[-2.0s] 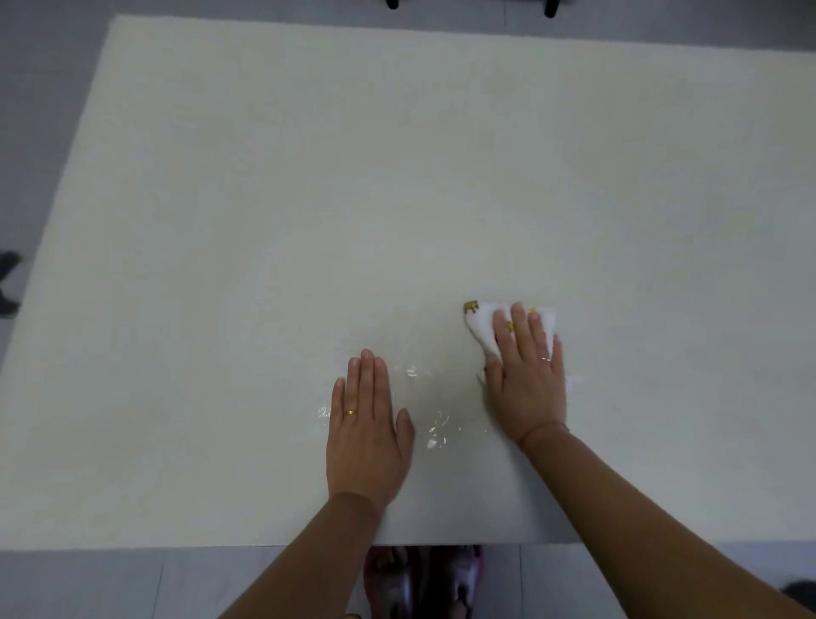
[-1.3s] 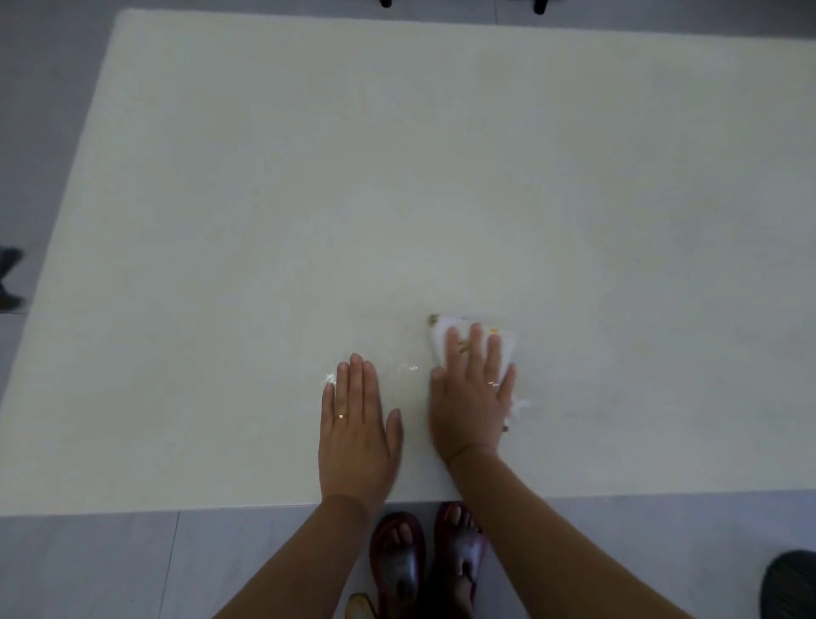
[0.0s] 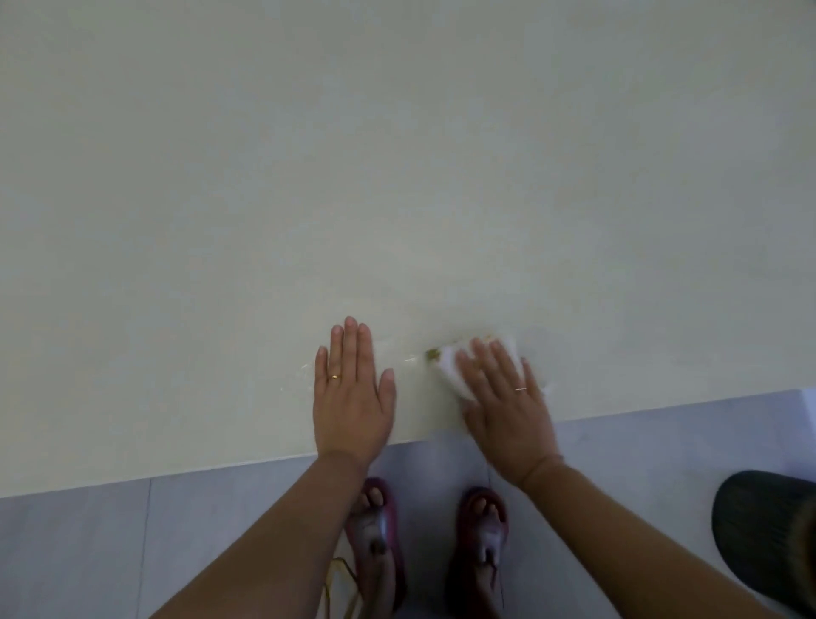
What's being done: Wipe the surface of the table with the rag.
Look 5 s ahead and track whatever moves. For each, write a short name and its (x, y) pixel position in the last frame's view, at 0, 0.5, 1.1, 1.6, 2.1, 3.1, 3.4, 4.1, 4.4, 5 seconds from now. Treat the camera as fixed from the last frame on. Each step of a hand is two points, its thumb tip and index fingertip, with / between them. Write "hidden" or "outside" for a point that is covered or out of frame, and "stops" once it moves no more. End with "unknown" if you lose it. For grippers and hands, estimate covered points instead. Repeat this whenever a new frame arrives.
white patterned rag: (485, 371) (509, 371) (518, 313) (474, 292) (448, 277) (439, 197) (497, 157) (417, 130) (497, 92) (455, 70)
left hand: (383, 368)/(357, 329) (424, 337)/(392, 300) (425, 341)/(390, 302) (422, 342)/(391, 307) (425, 343)/(392, 310) (398, 247)/(374, 219) (398, 248)/(373, 218) (424, 207)/(403, 180) (432, 169)/(404, 139) (432, 177)/(406, 145)
right hand: (473, 400)/(468, 356) (499, 401)/(487, 357) (509, 337)/(500, 296) (467, 321)/(455, 283) (440, 304)/(426, 270) (415, 216)/(414, 177) (466, 159)/(488, 128) (398, 151)/(392, 115) (475, 97)/(491, 69) (429, 76)/(437, 44)

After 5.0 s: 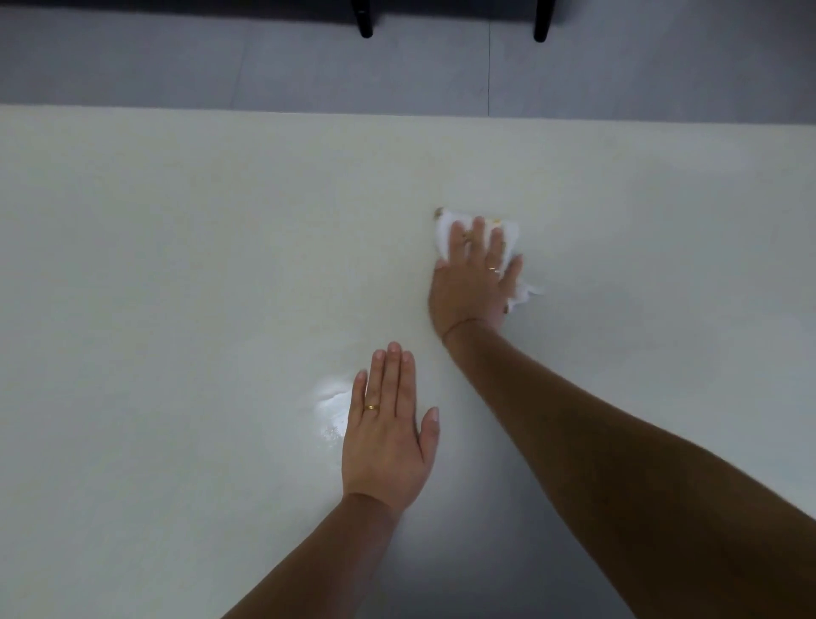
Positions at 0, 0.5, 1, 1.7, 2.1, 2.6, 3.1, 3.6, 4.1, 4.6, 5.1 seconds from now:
white patterned rag: (477, 254) (516, 227) (504, 198) (462, 151) (519, 140) (499, 193) (525, 255) (529, 307) (543, 366) (555, 431) (575, 488)
left hand: (427, 406)/(401, 354) (425, 406)/(400, 355) (448, 323)/(417, 274) (450, 325)/(419, 279) (449, 326)/(418, 280) (448, 325)/(418, 278) (496, 387)/(467, 338) (496, 386)/(465, 336) (511, 443)/(474, 389) (529, 557)/(495, 490) (529, 559)/(496, 489)
right hand: (444, 260)/(459, 220) (481, 229)/(502, 196) (483, 206)/(495, 170) (427, 154)/(448, 121) (494, 152)/(503, 116) (473, 221)/(477, 179) (498, 280)/(503, 236) (501, 334)/(508, 285) (518, 393)/(519, 343) (527, 462)/(528, 409) (552, 525)/(549, 470)

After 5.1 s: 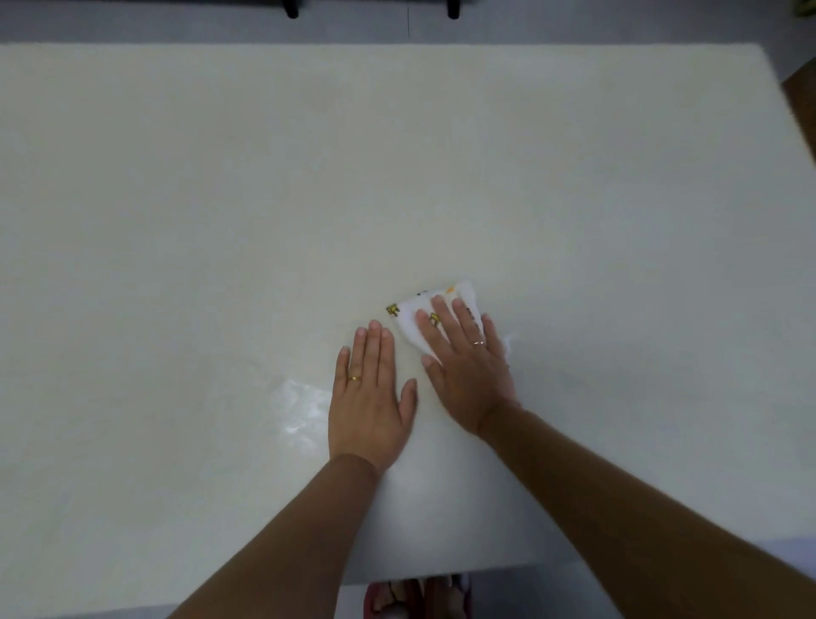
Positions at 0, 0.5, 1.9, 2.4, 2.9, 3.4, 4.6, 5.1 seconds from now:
white patterned rag: (446, 324) (454, 388) (550, 485) (596, 495) (543, 502) (561, 483) (548, 353) (560, 304)
left hand: (406, 378)/(381, 333) (411, 478)/(386, 426) (509, 440)/(534, 468) (558, 469)/(544, 471) (478, 430)/(442, 383) (473, 429)/(443, 383) (471, 433)/(441, 389) (487, 317)/(460, 275)
right hand: (430, 356)/(425, 313) (438, 423)/(432, 375) (578, 462)/(531, 438) (640, 499)/(657, 472) (501, 506)/(521, 447) (524, 481)/(546, 428) (526, 368)/(509, 325) (535, 315)/(529, 275)

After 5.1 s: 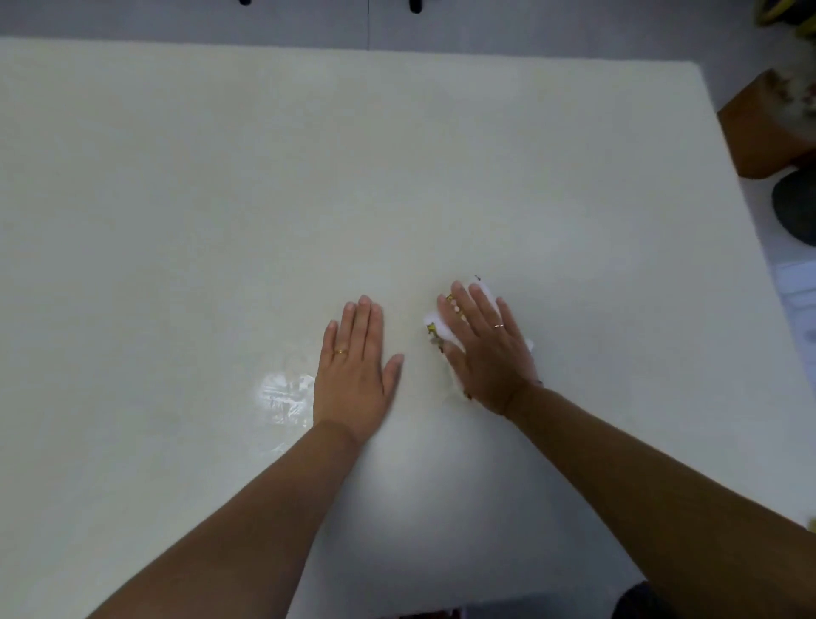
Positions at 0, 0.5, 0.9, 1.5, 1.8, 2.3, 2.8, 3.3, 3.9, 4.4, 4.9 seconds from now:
white patterned rag: (476, 332) (458, 271) (426, 238) (421, 199) (503, 155) (504, 128) (488, 105) (499, 81) (514, 92) (530, 90) (525, 112)
left hand: (396, 348)/(371, 303) (392, 351)/(371, 307) (393, 354)/(372, 308) (393, 354)/(372, 311) (398, 328)/(381, 286) (430, 232)/(407, 193) (430, 234)/(408, 197) (429, 235)/(407, 196) (430, 234)/(407, 198) (428, 236)/(405, 197) (499, 228)/(466, 199)
right hand: (450, 343)/(447, 301) (431, 277)/(431, 237) (399, 241)/(408, 203) (393, 207)/(391, 171) (481, 143)/(500, 118) (482, 117)/(498, 91) (467, 96)/(479, 69) (479, 78)/(486, 49) (497, 84)/(499, 56) (512, 84)/(511, 57) (504, 114)/(503, 82)

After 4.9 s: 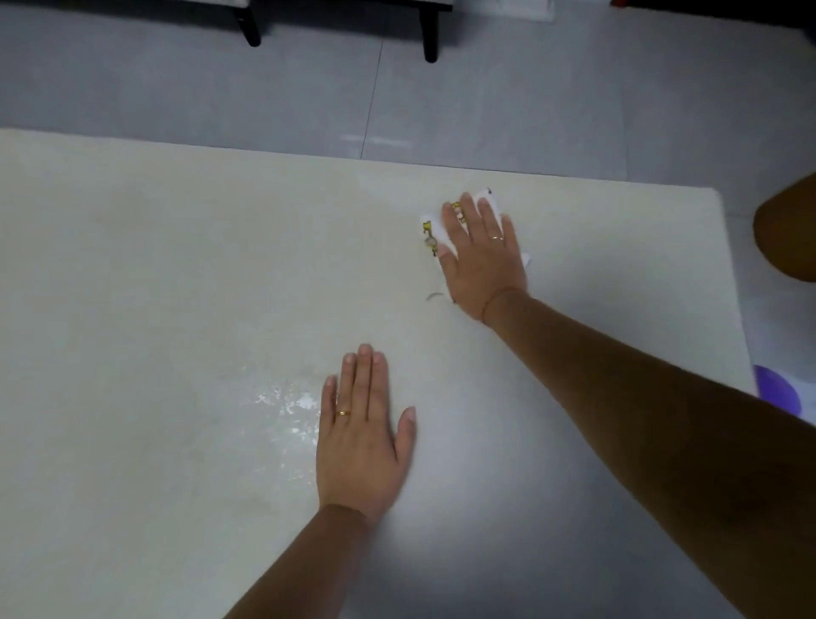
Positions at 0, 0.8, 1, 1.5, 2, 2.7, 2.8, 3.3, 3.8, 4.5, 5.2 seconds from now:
white patterned rag: (473, 245) (521, 325) (472, 354) (457, 434) (442, 495) (527, 590) (494, 616) outside outside outside outside
left hand: (403, 408)/(374, 357) (403, 407)/(372, 357) (403, 407)/(372, 357) (391, 502)/(365, 439) (382, 548)/(361, 479) (372, 551)/(357, 476) (373, 553)/(356, 476) outside outside outside outside
right hand: (445, 247)/(451, 206) (489, 317)/(521, 279) (441, 366)/(452, 318) (426, 449)/(437, 393) (409, 513)/(421, 448) (489, 588)/(520, 528) (453, 611)/(490, 551) outside outside outside outside

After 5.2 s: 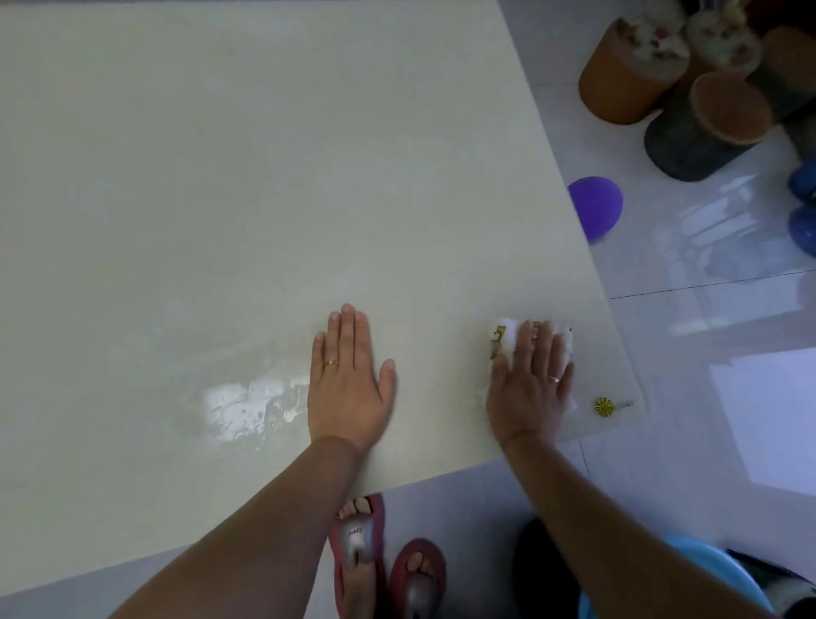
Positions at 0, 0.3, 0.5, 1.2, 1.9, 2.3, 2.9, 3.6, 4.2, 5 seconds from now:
white patterned rag: (530, 365) (464, 349) (517, 312) (457, 268) (453, 194) (428, 174) (416, 131) (431, 83) (448, 46) (427, 25)
left hand: (383, 358)/(353, 311) (385, 356)/(356, 315) (385, 358)/(358, 317) (410, 203)/(377, 171) (405, 201)/(376, 171) (403, 201)/(376, 170) (401, 203)/(374, 171) (403, 193)/(381, 164) (398, 116)/(375, 87) (397, 122)/(374, 96)
right hand: (502, 356)/(532, 324) (442, 363)/(442, 320) (491, 304)/(516, 274) (427, 278)/(438, 241) (436, 209)/(430, 169) (406, 179)/(410, 141) (398, 140)/(389, 107) (414, 92)/(407, 62) (431, 50)/(432, 23) (407, 24)/outside

